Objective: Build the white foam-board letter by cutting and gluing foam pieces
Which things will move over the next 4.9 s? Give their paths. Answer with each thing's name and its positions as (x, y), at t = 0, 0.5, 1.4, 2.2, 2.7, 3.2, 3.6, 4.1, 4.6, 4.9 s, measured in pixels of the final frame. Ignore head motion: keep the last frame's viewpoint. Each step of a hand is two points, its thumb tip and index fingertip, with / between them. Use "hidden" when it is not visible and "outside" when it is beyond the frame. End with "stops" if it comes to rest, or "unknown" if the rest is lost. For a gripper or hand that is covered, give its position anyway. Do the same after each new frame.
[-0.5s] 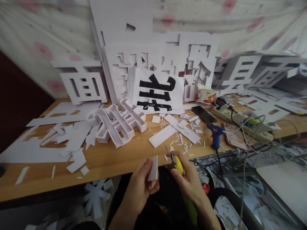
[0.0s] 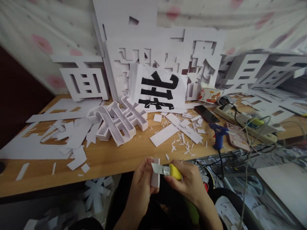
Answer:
small white foam-board piece: (155, 174) (156, 180) (155, 164) (150, 165) (149, 165) (150, 167) (149, 167) (152, 167) (154, 161) (159, 165)
yellow utility knife: (172, 171) (173, 170) (181, 153) (165, 178) (164, 174) (165, 176) (164, 179) (170, 156) (179, 164) (185, 162)
left hand: (154, 158)/(154, 170) (154, 160)/(154, 174) (148, 156)/(151, 165) (145, 155)/(148, 158) (146, 154)/(145, 161) (146, 156)/(146, 163) (146, 156)/(146, 162) (146, 156)/(146, 162) (148, 156)/(148, 161) (163, 165)/(163, 167)
right hand: (162, 175)/(173, 176) (164, 174)/(172, 175) (169, 152)/(180, 139) (160, 183)/(159, 175) (156, 179)/(159, 173) (156, 183)/(160, 176) (157, 182)/(160, 175) (169, 154)/(167, 163) (161, 162)/(162, 166) (167, 159)/(166, 156)

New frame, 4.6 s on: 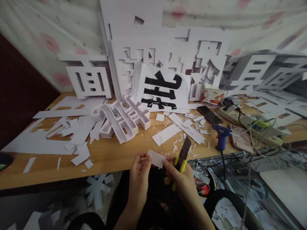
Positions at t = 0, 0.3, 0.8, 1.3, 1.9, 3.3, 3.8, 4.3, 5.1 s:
small white foam-board piece: (156, 159) (161, 163) (154, 162) (155, 160) (154, 158) (129, 136) (160, 146) (161, 149) (139, 146)
yellow utility knife: (181, 162) (187, 161) (172, 163) (174, 159) (187, 156) (181, 147) (174, 154) (174, 155) (151, 151)
left hand: (150, 154)/(150, 159) (165, 163)/(165, 165) (151, 161)/(156, 160) (149, 161)/(156, 157) (155, 156)/(156, 158) (124, 135)/(124, 136) (156, 142)/(155, 140) (153, 158)/(158, 146) (138, 147)/(140, 145)
right hand: (163, 160)/(164, 164) (169, 157)/(168, 155) (166, 162)/(165, 156) (167, 159)/(166, 156) (174, 153)/(171, 155) (181, 134)/(175, 136) (161, 152)/(160, 156) (160, 151)/(167, 163) (153, 156)/(150, 156)

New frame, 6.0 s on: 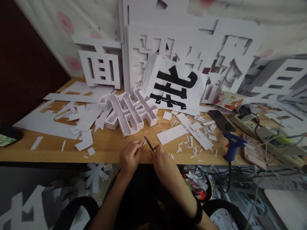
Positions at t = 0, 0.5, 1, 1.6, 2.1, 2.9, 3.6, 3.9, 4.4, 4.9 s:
small white foam-board piece: (143, 143) (144, 142) (144, 141) (143, 141) (128, 127) (132, 132) (147, 145) stops
yellow utility knife: (153, 151) (152, 150) (151, 151) (149, 151) (161, 142) (175, 152) (155, 146) (153, 149) stops
left hand: (141, 144)/(145, 145) (141, 144)/(143, 144) (141, 144)/(143, 143) (139, 141)/(142, 141) (122, 123)/(119, 119) (126, 130)/(129, 130) (146, 145)/(148, 146) (144, 145)/(148, 146) stops
right hand: (152, 152)/(154, 153) (153, 152)/(154, 154) (156, 155)/(152, 156) (155, 154)/(151, 154) (162, 147)/(161, 148) (176, 136)/(170, 139) (155, 149)/(155, 153) (153, 151)/(153, 154) stops

